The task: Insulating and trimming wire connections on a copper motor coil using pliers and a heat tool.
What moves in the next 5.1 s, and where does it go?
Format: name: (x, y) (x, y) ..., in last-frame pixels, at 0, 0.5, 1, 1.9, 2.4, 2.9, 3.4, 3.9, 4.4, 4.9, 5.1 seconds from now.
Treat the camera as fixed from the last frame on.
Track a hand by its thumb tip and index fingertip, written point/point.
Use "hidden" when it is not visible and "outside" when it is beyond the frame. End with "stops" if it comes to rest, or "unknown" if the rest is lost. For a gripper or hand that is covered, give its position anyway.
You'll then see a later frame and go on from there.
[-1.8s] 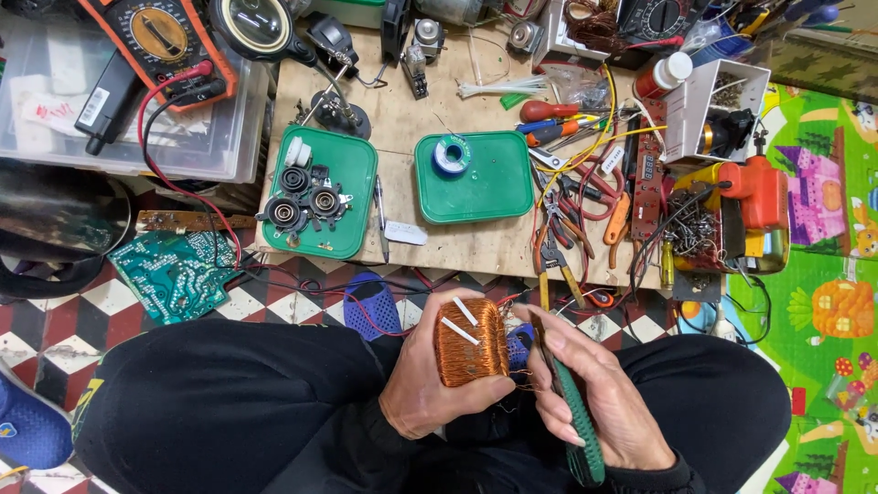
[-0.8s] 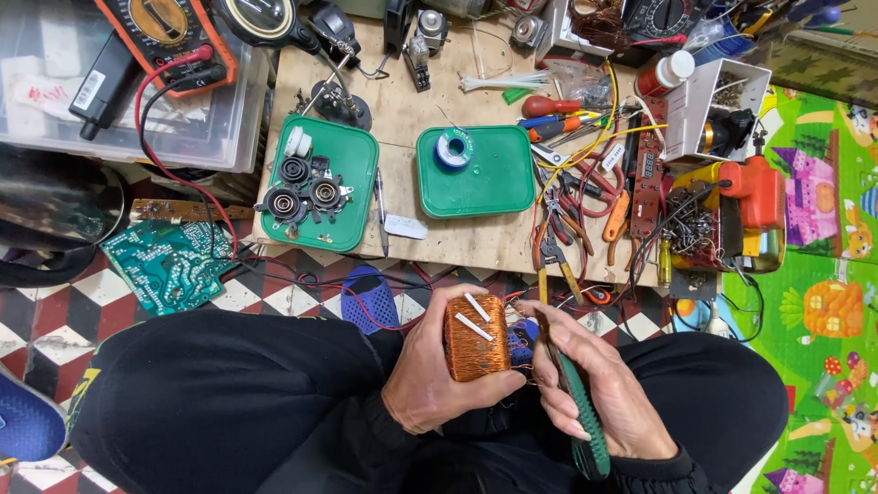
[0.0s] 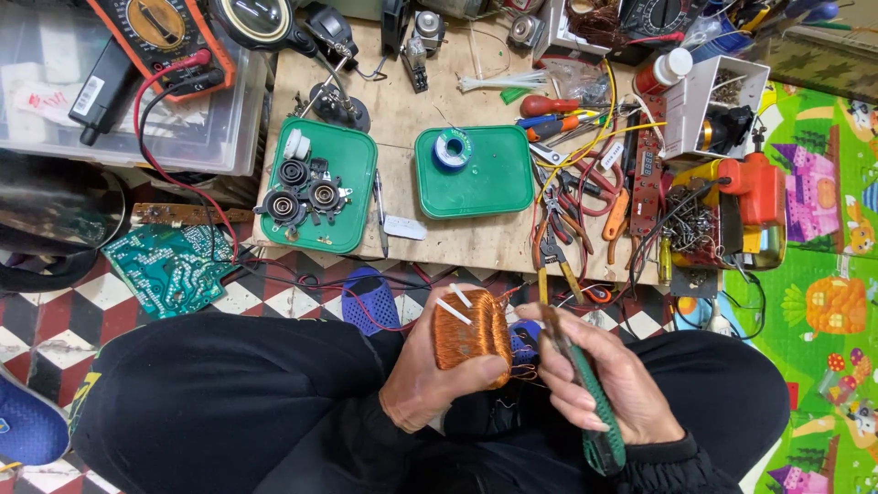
copper toroidal coil: (471, 333) (453, 332) (462, 351) (472, 371) (475, 375) (466, 355) (450, 356) (462, 374) (463, 373) (455, 365) (454, 366)
green utility knife: (586, 394) (590, 404) (579, 392) (618, 403) (620, 412) (600, 427) (575, 393) (591, 376) (576, 362) (565, 353) (562, 350)
left hand: (498, 369)/(483, 297) (414, 279)/(489, 322) (429, 293)/(500, 338) (443, 304)/(521, 363) (450, 308)/(522, 371) (441, 335)/(480, 319) (413, 302)/(487, 346) (434, 321)/(514, 381) (437, 325)/(513, 378) (431, 326)/(505, 371) (427, 322)/(503, 372)
right hand: (567, 319)/(519, 309) (555, 352)/(527, 309) (541, 354)/(512, 324) (579, 368)/(531, 362) (574, 386)/(528, 371) (589, 358)/(547, 326) (537, 374)/(495, 312) (537, 361)/(495, 357) (532, 341)/(492, 350) (519, 336)/(485, 336) (522, 333)/(484, 330)

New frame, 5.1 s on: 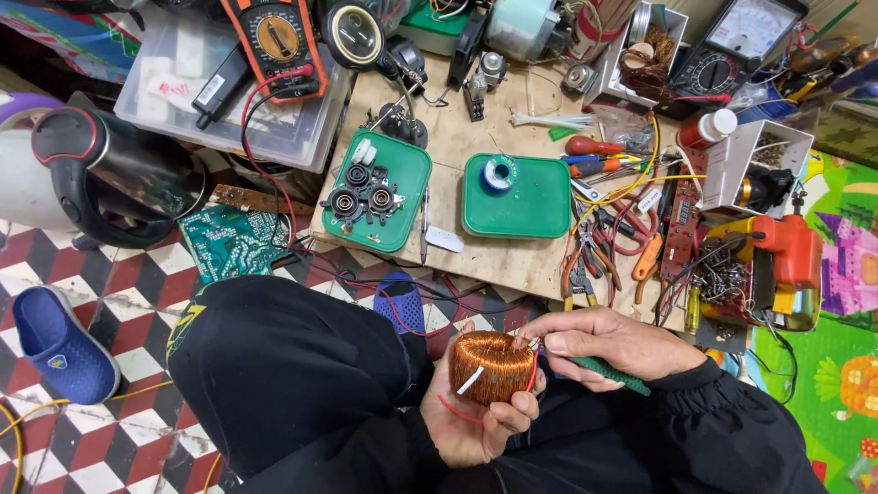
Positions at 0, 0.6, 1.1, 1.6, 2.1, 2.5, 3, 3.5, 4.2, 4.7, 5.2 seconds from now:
copper toroidal coil: (491, 366) (490, 363) (483, 361) (482, 361) (488, 366) (491, 342) (533, 279) (574, 276) (535, 206) (544, 195) (547, 194)
green utility knife: (593, 365) (593, 372) (592, 367) (585, 432) (590, 430) (585, 422) (566, 388) (578, 385) (559, 277) (593, 285) (598, 239)
left hand: (470, 325)/(537, 377) (463, 322)/(525, 364) (445, 315)/(521, 352) (454, 336)/(502, 339) (485, 384)/(497, 333) (506, 361)/(494, 303) (569, 314)/(522, 231) (596, 340)/(566, 212) (525, 213)/(499, 179) (540, 208)/(524, 168) (537, 184)/(533, 176)
right hand: (557, 344)/(520, 339) (551, 348)/(517, 339) (556, 334)/(520, 336) (583, 362)/(543, 349) (590, 376)/(553, 349) (596, 354)/(552, 346) (587, 318)/(546, 329) (596, 303)/(574, 287) (540, 210)/(560, 212) (584, 216)/(595, 206) (598, 182)/(569, 180)

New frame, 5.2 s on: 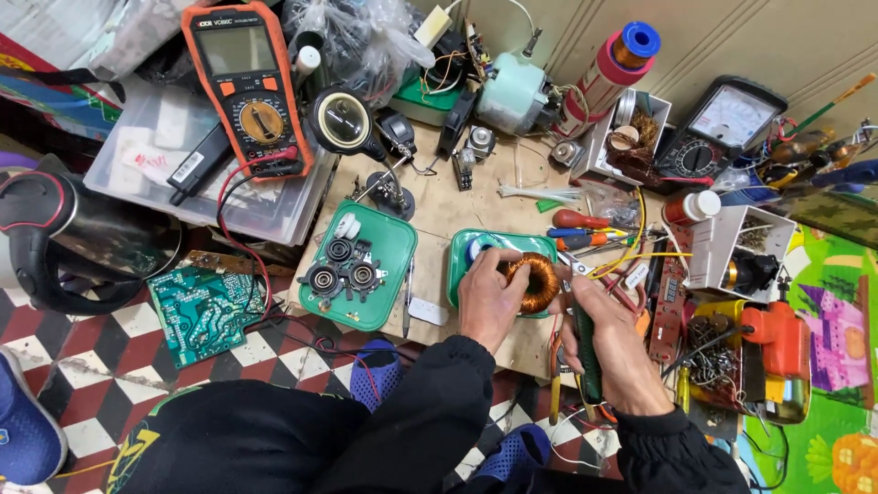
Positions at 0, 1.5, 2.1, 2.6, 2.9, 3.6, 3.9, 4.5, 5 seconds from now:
green utility knife: (584, 340) (580, 324) (580, 323) (576, 323) (619, 313) (694, 393) (655, 393) (644, 369) (635, 349)
left hand: (523, 272)/(518, 262) (520, 267)/(522, 263) (520, 267)/(522, 263) (521, 268)/(521, 264) (523, 271)/(522, 267) (517, 278)/(519, 276) (524, 278)/(522, 277) (523, 263)/(512, 245) (356, 286)/(359, 295)
right hand: (585, 282)/(555, 272) (548, 276)/(533, 257) (547, 276)/(532, 257) (546, 271)/(530, 254) (613, 258)/(601, 235) (691, 325)/(671, 305) (642, 326)/(631, 313) (619, 305)/(618, 315) (537, 346)/(532, 352)

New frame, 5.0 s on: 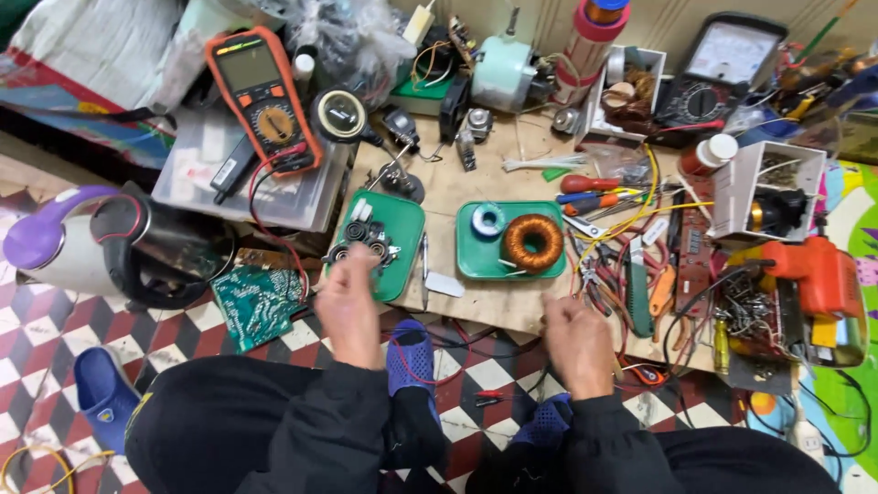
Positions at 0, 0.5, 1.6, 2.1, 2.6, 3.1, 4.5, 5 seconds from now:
yellow wires: (639, 215) (639, 215) (639, 215) (648, 231) (671, 210) (675, 228) (305, 160) (398, 203)
left hand: (373, 251)/(377, 260) (449, 315)/(452, 302) (474, 317)/(482, 321) (483, 329)/(487, 328) (493, 329)/(497, 329) (519, 333)/(527, 332) (287, 210)/(286, 202) (391, 208)/(387, 199)
right hand: (548, 304)/(547, 314) (500, 353)/(507, 332) (592, 313)/(607, 310) (637, 234)/(645, 247) (664, 213)/(660, 221) (676, 231)/(664, 224) (485, 355)/(488, 331) (498, 386)/(510, 367)

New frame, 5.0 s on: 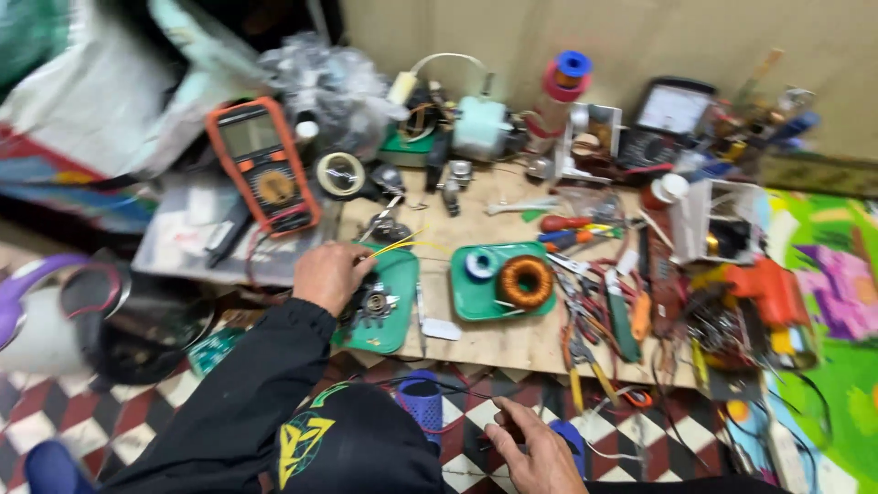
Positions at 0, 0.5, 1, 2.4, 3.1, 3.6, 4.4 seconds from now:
yellow wires: (373, 255) (378, 269) (367, 272) stops
white wire: (601, 432) (601, 432) (601, 432) (593, 452) (577, 378) (545, 375) (521, 361)
left hand: (369, 263)/(364, 255) (381, 266)/(390, 249) (493, 313)/(483, 334) (544, 204)/(546, 170) (540, 367)/(557, 371) (531, 355)/(546, 358) (517, 348)/(529, 338)
right hand: (492, 431)/(501, 409) (523, 411)/(512, 417) (564, 409)/(559, 399) (595, 433)/(580, 426) (581, 441)/(557, 425) (552, 418)/(534, 406) (536, 416)/(517, 407)

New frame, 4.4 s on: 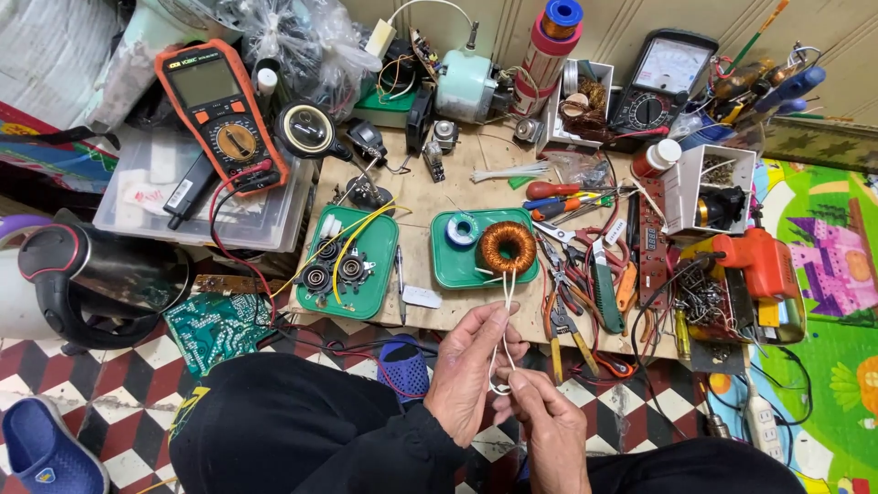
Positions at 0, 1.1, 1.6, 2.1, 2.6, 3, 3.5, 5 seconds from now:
white wire: (503, 329) (463, 316) (461, 296) (470, 263) (476, 264) (477, 262) (477, 266) (476, 272)
orange-handled cutting pliers: (568, 284) (568, 284) (568, 287) (582, 274) (525, 352) (521, 355) (515, 355) (555, 281)
left hand: (500, 316)/(513, 305) (443, 292)/(449, 278) (435, 268)/(446, 257) (451, 231)/(460, 225) (458, 235)/(469, 227) (458, 237)/(471, 227) (457, 237)/(469, 228) (461, 244)/(471, 235)
right hand: (518, 383)/(500, 374) (504, 371)/(487, 362) (548, 298)/(577, 291) (589, 255)/(582, 251) (505, 361)/(497, 354) (502, 365)/(500, 345) (498, 364)/(495, 352) (547, 283)/(555, 272)

